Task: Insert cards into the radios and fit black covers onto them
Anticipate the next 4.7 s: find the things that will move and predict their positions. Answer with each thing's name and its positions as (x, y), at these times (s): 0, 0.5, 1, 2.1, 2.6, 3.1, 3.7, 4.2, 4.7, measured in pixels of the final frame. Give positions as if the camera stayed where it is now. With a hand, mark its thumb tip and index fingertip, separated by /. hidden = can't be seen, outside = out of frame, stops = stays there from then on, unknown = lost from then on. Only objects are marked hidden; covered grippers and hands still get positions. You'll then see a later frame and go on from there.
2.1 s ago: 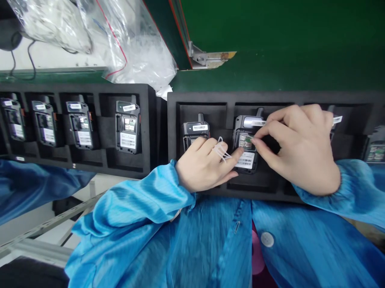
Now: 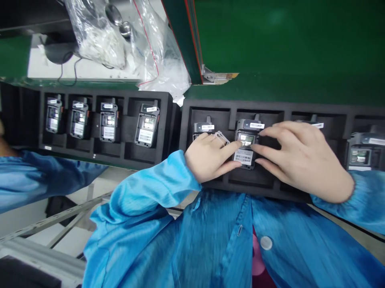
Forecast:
bunch of small white card frames: (221, 139) (205, 170) (199, 168) (192, 174) (191, 174) (186, 160) (183, 149) (184, 149) (186, 140)
small white card frame: hidden hidden hidden (204, 176) (202, 173) (202, 158) (205, 143) stops
left hand: (242, 166)/(239, 145) (213, 180)/(222, 146) (205, 172)/(221, 139) (189, 177)/(195, 145) (194, 180)/(198, 151) (168, 152)/(179, 149) (197, 166)/(198, 149) (200, 171)/(198, 150) (206, 163)/(199, 139)
right hand: (261, 158)/(256, 147) (217, 171)/(218, 165) (199, 174)/(205, 165) (200, 180)/(198, 163) (191, 173)/(199, 168) (199, 157)/(202, 157) (209, 140)/(213, 139) (219, 158)/(211, 150) (219, 157)/(210, 142)

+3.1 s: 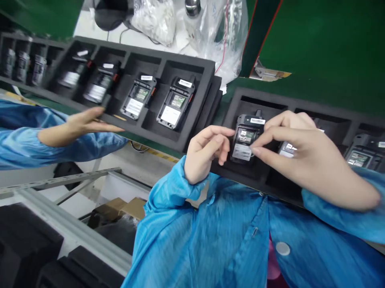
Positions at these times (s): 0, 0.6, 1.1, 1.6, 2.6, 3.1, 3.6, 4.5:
bunch of small white card frames: (234, 148) (224, 138) (225, 139) (230, 130) hidden (329, 150) outside (383, 187)
small white card frame: (253, 150) (247, 137) (245, 137) (246, 138) (245, 133) stops
left hand: (225, 135)/(233, 135) (239, 157)/(239, 141) (241, 163)/(239, 143) (249, 157)/(244, 131) unknown
right hand: (255, 148)/(254, 149) (254, 134)/(257, 135) (264, 155)/(255, 145) (262, 154)/(255, 136) outside outside unknown

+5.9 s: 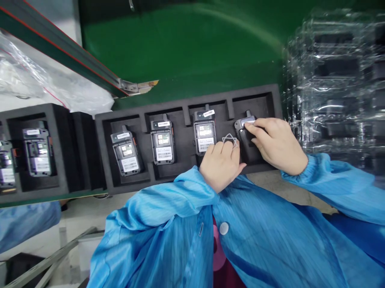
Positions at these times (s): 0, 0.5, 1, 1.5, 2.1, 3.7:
bunch of small white card frames: (229, 141) (229, 142) (176, 136) (181, 136) (183, 135) hidden
black radio cover: hidden hidden hidden (234, 115) (204, 139) (208, 138)
left hand: (242, 162)/(237, 140) (242, 166)/(243, 143) (201, 157)/(196, 137) (205, 157)/(194, 136) (204, 155)/(193, 136) (163, 167)/(148, 145)
right hand: (255, 140)/(244, 125) (337, 70)/(349, 54) unknown

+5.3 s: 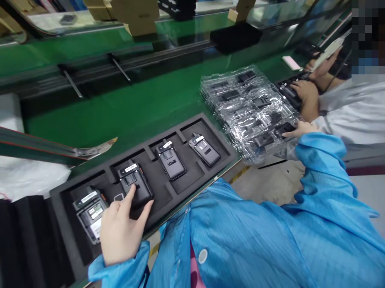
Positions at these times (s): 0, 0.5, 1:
bunch of small white card frames: (119, 198) (56, 249) (72, 246)
left hand: (145, 199)/(131, 184) (110, 229)/(80, 223) (114, 233)/(85, 228)

